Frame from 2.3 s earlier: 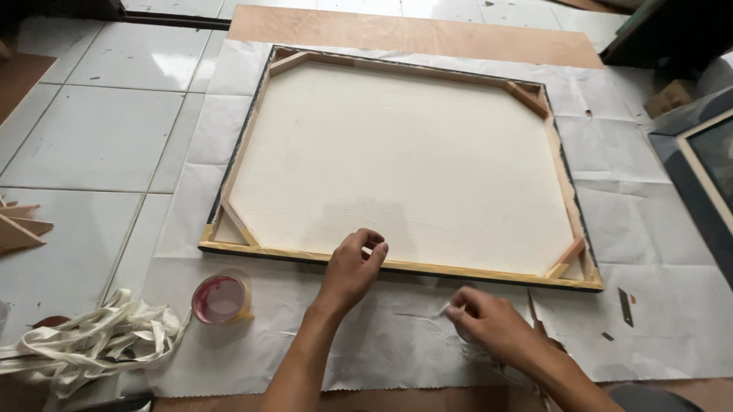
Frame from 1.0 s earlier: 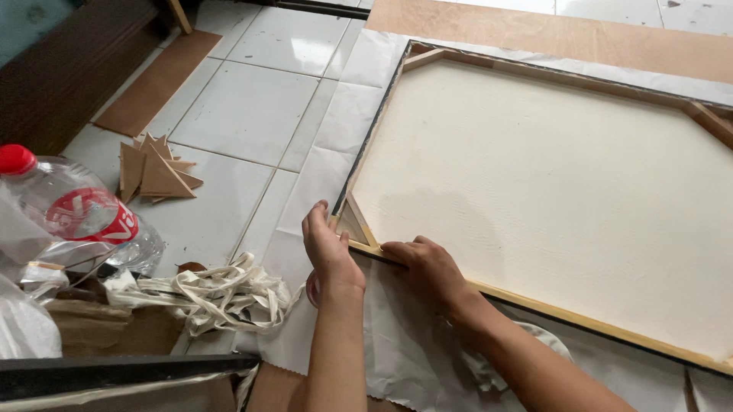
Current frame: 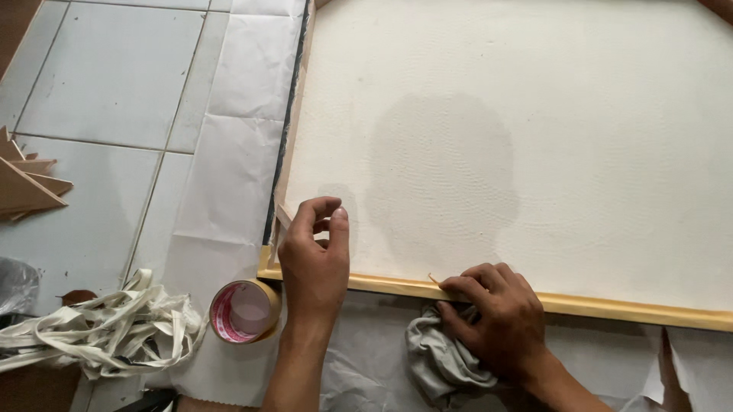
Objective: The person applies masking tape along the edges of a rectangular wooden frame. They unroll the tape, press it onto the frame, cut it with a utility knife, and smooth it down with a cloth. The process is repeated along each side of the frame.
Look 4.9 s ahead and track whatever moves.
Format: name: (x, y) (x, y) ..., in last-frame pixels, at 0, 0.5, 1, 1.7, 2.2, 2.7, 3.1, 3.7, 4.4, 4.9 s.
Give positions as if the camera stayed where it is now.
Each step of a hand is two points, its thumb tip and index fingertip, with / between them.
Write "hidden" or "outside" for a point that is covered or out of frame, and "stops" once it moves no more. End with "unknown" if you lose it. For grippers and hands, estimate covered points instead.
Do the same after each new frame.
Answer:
grey cloth: (449, 355) (449, 355) (555, 347) (551, 361) (541, 328) (441, 311) (429, 308) (386, 292) (346, 285) (319, 272)
left hand: (338, 212)/(343, 207) (316, 208)/(318, 201) (424, 249)/(417, 229) (392, 253)/(394, 206) (374, 253)/(388, 201) (193, 195)/(237, 185) (262, 195)/(262, 194) (243, 210)/(235, 213) (186, 216)/(216, 222) (167, 217)/(205, 226)
right hand: (441, 301)/(446, 289) (382, 306)/(367, 277) (550, 324)/(546, 296) (545, 299)/(523, 286) (477, 279)/(478, 269) (395, 288)/(383, 271) (415, 321)/(363, 273) (348, 278)/(373, 271) (352, 314)/(296, 271) (306, 299)/(269, 269)

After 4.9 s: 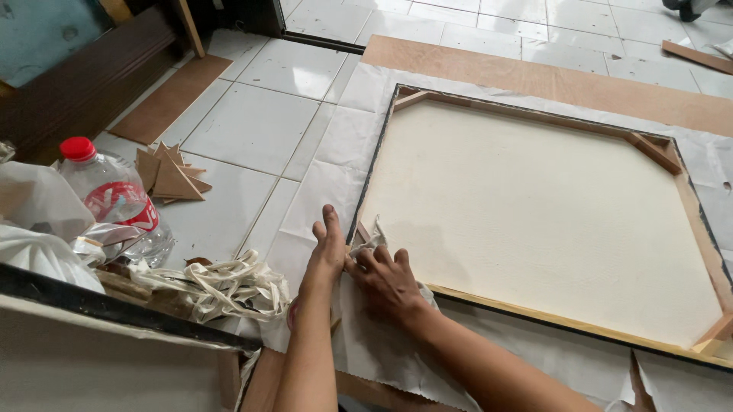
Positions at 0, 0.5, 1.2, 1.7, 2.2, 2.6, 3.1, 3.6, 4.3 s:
grey cloth: (387, 270) (389, 267) (597, 366) (552, 347) (562, 371) stops
left hand: (325, 204)/(317, 227) (335, 205)/(317, 221) (480, 278)/(461, 265) (480, 268)/(460, 260) (343, 204)/(361, 197) (289, 201)/(322, 216) (282, 202)/(313, 218) (275, 203)/(308, 220) (274, 202)/(305, 218)
right hand: (372, 292)/(349, 266) (373, 288)/(363, 263) (535, 328)/(539, 314) (508, 320)/(514, 306) (472, 332)/(498, 354) (357, 251)/(348, 239) (349, 255)/(345, 251) (353, 240)/(349, 235) (348, 248)/(339, 241)

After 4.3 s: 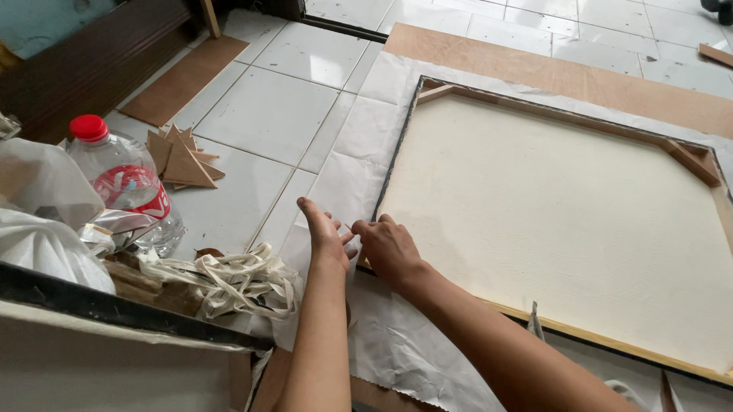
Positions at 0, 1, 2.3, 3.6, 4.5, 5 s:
left hand: (297, 196)/(326, 213) (292, 197)/(320, 216) (289, 199)/(319, 217) (301, 191)/(321, 216) (353, 222)/(341, 215) (391, 215)/(374, 204)
right hand: (369, 247)/(360, 239) (351, 262)/(358, 258) (351, 261)/(355, 258) (388, 252)/(374, 242) (448, 235)/(436, 243) (408, 278)/(420, 274)

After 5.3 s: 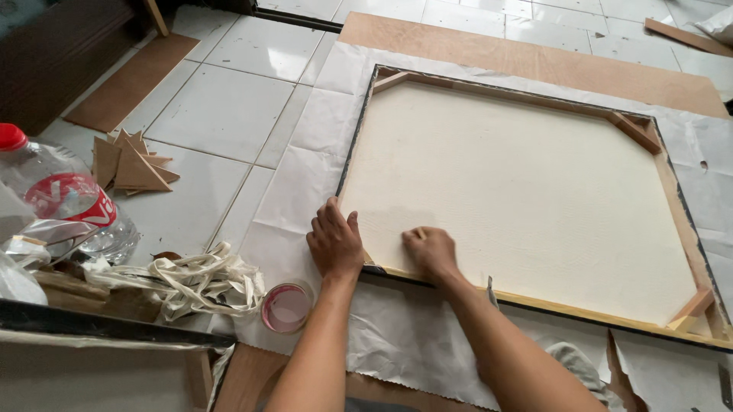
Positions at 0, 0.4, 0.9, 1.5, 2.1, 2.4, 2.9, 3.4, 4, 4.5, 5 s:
grey cloth: (555, 364) (555, 364) (555, 364) (555, 364) (555, 364) (555, 364) (627, 342) (663, 338) (590, 350) (627, 351) (667, 377)
strip of yellow masking tape: (510, 299) (506, 298) (514, 299) (521, 301) (557, 269) (528, 293) (698, 320) (715, 307) (665, 311) (723, 337) (705, 316)
left hand: (352, 211)/(335, 201) (352, 210)/(334, 201) (355, 207)/(337, 200) (356, 211)/(336, 202) (362, 212)/(338, 199) (505, 247)/(489, 230) (491, 248)/(482, 230) (673, 394)/(649, 375) (630, 283)/(604, 279) (598, 279)/(574, 259) (695, 405)/(667, 380)
right hand: (396, 237)/(400, 241) (375, 264)/(383, 264) (397, 262)/(405, 263) (403, 261)/(406, 266) (611, 254)/(608, 259) (543, 254)/(524, 248) outside outside (650, 292)/(649, 291) outside (698, 313)/(699, 316)

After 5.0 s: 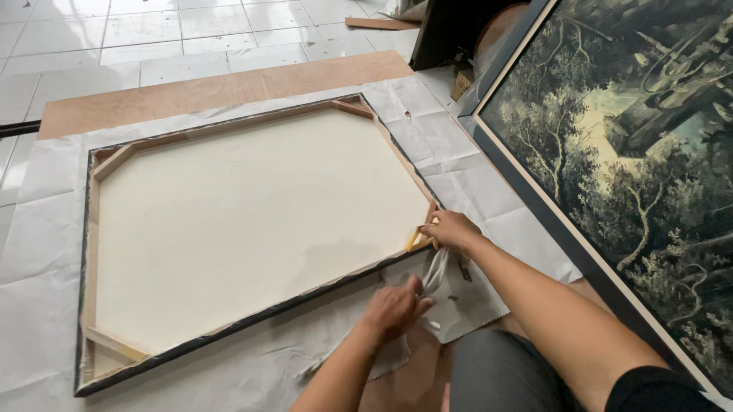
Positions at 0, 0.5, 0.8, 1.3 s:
wooden canvas frame: (246, 227) (267, 213) (271, 219) (238, 231)
grey cloth: (418, 292) (346, 340) (325, 352) (325, 352)
strip of yellow masking tape: (426, 231) (459, 244) (447, 261) (450, 230)
left hand: (433, 303)/(418, 295) (368, 347)/(333, 335) (392, 269)/(370, 271) (366, 240)/(347, 232)
right hand: (418, 233)/(427, 232) (438, 205)/(442, 212) (416, 220)/(422, 231) (452, 191)/(448, 209)

